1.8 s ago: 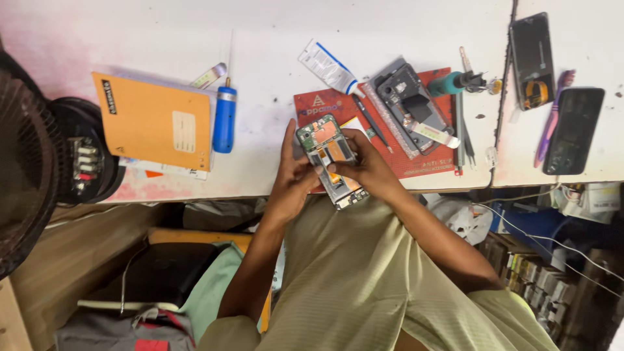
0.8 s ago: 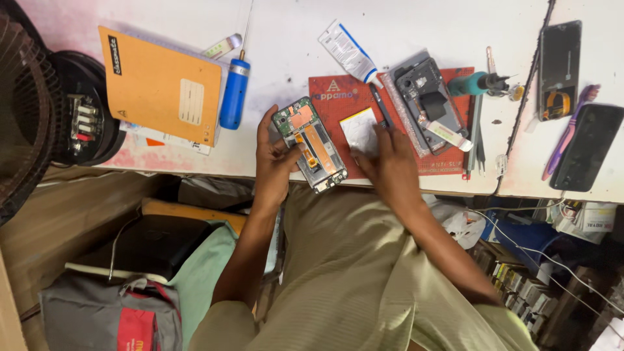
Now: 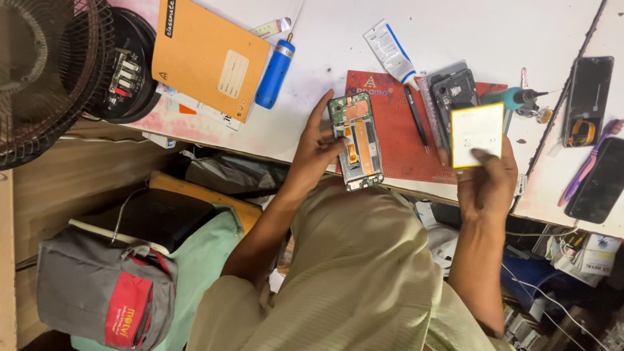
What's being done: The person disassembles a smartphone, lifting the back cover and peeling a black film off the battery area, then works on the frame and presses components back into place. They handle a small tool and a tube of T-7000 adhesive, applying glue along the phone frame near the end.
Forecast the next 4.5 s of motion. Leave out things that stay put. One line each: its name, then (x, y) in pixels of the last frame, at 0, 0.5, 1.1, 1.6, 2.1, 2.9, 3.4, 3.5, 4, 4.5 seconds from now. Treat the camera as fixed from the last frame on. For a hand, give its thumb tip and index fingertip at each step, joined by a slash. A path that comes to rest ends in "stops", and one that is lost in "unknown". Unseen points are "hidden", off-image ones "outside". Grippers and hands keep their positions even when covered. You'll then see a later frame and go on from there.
opened smartphone body with green circuit board: (356, 141) (367, 147) (374, 142) (372, 141) (375, 142) (375, 142) (373, 145) (375, 144) (376, 146) (338, 130)
white phone battery with yellow edges: (477, 136) (391, 166) (443, 144) (409, 155) (408, 142) (408, 142) hidden hidden hidden (391, 148)
left hand: (347, 143)/(330, 92) (359, 150)/(343, 98) (360, 143)/(346, 90) (367, 144)/(350, 84) (367, 144)/(353, 80) (368, 149)/(351, 77) (360, 158)/(348, 82) (362, 157)/(352, 82) (366, 158)/(355, 83) (331, 142)/(303, 77)
right hand: (471, 156)/(482, 130) (401, 157)/(412, 136) (453, 136)/(471, 114) (418, 156)/(423, 140) (389, 183)/(377, 169) (380, 174)/(409, 137) (367, 174)/(390, 138) (368, 171)/(388, 142) (367, 170)/(386, 149) (394, 159)/(416, 134)

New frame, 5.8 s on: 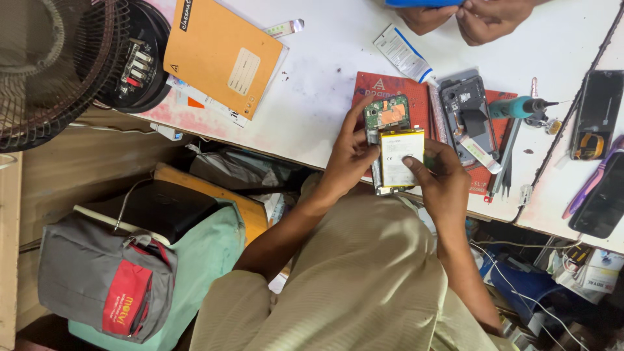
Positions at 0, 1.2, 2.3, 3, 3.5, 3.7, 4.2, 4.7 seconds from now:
opened smartphone body with green circuit board: (391, 144) (395, 147) (374, 150) (369, 150) (374, 155) (374, 159) (380, 159) (386, 162)
white phone battery with yellow edges: (402, 159) (396, 163) (377, 167) (371, 167) (375, 172) (376, 176) (381, 177) (385, 179)
left hand: (377, 148)/(368, 96) (387, 160)/(375, 99) (362, 160)/(349, 101) (358, 158)/(341, 99) (362, 164)/(353, 105) (364, 166)/(355, 108) (370, 164)/(361, 108) (377, 171)/(370, 113)
right hand: (407, 161)/(418, 144) (400, 166)/(417, 147) (406, 181)/(404, 169) (391, 187)/(397, 170) (401, 178)/(406, 161) (400, 173)/(403, 160) (389, 207)/(403, 171) (393, 206)/(403, 177)

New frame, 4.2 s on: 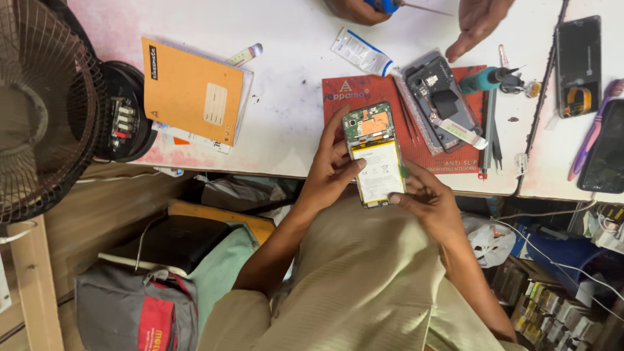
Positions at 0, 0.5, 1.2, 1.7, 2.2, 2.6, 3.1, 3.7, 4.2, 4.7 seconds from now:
opened smartphone body with green circuit board: (373, 154) (380, 156) (386, 154) (384, 170) (387, 166) (388, 174) (389, 173) (396, 184) stops
white phone battery with yellow edges: (377, 172) (383, 174) (388, 171) (388, 185) (391, 181) (391, 186) (390, 186) (391, 199) stops
left hand: (363, 162)/(343, 109) (371, 167)/(351, 112) (379, 165)/(357, 107) (369, 180)/(357, 124) (368, 178)/(354, 122) (372, 186)/(366, 126) (376, 185)/(367, 128) (379, 197)/(384, 145) (377, 192)/(382, 141) (381, 200)/(384, 142)
right hand: (394, 199)/(401, 161) (398, 197)/(402, 167) (398, 196)/(408, 164) (396, 215)/(414, 173) (400, 210)/(417, 171) (394, 217)/(409, 167) (393, 216)/(397, 183) (402, 177)/(411, 154) (400, 179)/(416, 145) (412, 182)/(415, 153)

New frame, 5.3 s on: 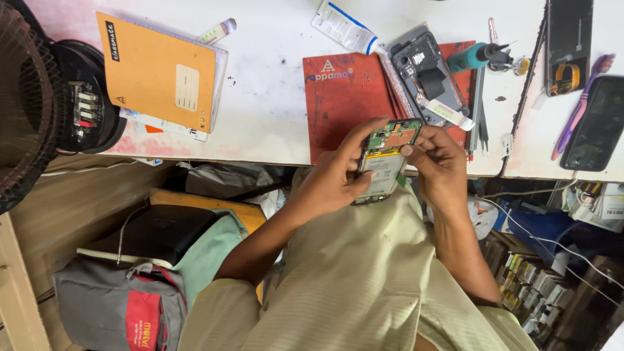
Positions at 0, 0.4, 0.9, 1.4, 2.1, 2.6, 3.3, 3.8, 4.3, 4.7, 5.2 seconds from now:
opened smartphone body with green circuit board: (385, 160) (362, 146) (296, 143) (346, 116) (348, 115) (349, 118) (353, 118) (335, 114) stops
white phone battery with yellow edges: (380, 174) (363, 160) (301, 155) (348, 126) (344, 126) (347, 129) (355, 128) (335, 123) stops
small flat white packet: (449, 114) (449, 114) (449, 114) (449, 114) (449, 114) (449, 114) (449, 114) (449, 114) (437, 103) (457, 107) (486, 112)
left hand: (372, 175)/(381, 117) (357, 157)/(342, 93) (300, 152)/(271, 112) (350, 119)/(330, 77) (362, 118)/(343, 80) (367, 122)/(357, 87) (363, 128)/(354, 93) (376, 107)/(366, 82) (409, 50)/(396, 30) (403, 53)/(392, 31) (398, 47)/(388, 31)
right hand: (406, 149)/(408, 131) (394, 147)/(384, 133) (361, 137)/(360, 121) (417, 110)/(416, 100) (380, 94)/(378, 89) (382, 99)/(382, 93) (390, 100)/(395, 92) (435, 123)/(445, 118) (433, 111)/(439, 94) (449, 118)/(459, 101) (422, 136)/(420, 126)

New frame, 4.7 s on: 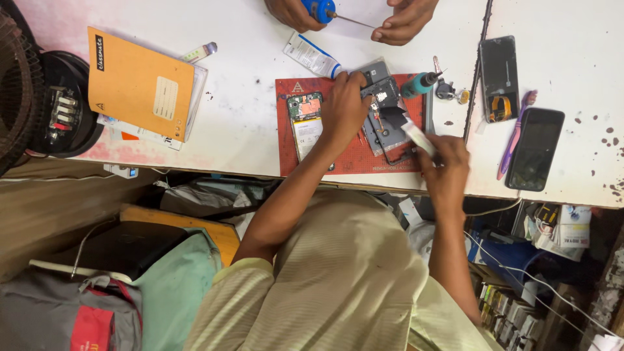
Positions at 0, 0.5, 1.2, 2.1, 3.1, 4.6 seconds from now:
black phone midframe with film flap: (389, 118) (386, 117) (312, 129) (289, 164) (293, 173) (299, 174)
small flat white packet: (417, 137) (441, 147) stops
left hand: (376, 93)/(367, 74) (373, 87)/(363, 74) (304, 125)/(284, 93) (305, 149)/(286, 116) (324, 156)/(308, 121) (324, 158)/(311, 125)
right hand: (420, 151)/(427, 136) (397, 167)/(394, 157) (339, 182)/(329, 172) (338, 153)/(332, 143) (343, 166)/(326, 161) (382, 145)/(370, 134)

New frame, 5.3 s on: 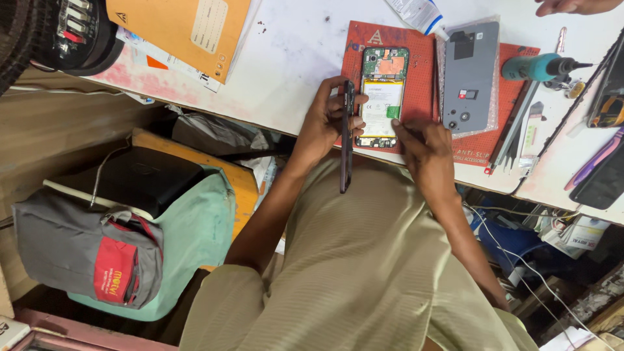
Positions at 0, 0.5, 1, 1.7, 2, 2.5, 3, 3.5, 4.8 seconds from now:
black phone midframe with film flap: (347, 136) (346, 133) (354, 103) (372, 107) (375, 112) (393, 115) (422, 113) (431, 119) (428, 119)
left hand: (362, 117)/(350, 75) (362, 112)/(351, 71) (358, 80)/(358, 34) (364, 84)/(362, 39) (368, 94)/(365, 41) (378, 98)/(378, 54) (397, 103)/(391, 59) (404, 108)/(397, 67) (404, 110)/(395, 74)
right hand: (408, 147)/(395, 124) (412, 119)/(409, 104) (379, 90)/(380, 77) (374, 83)/(379, 75) (376, 105)/(381, 92) (398, 119)/(393, 85) (429, 115)/(428, 91) (436, 114)/(434, 91) (439, 120)/(437, 94)

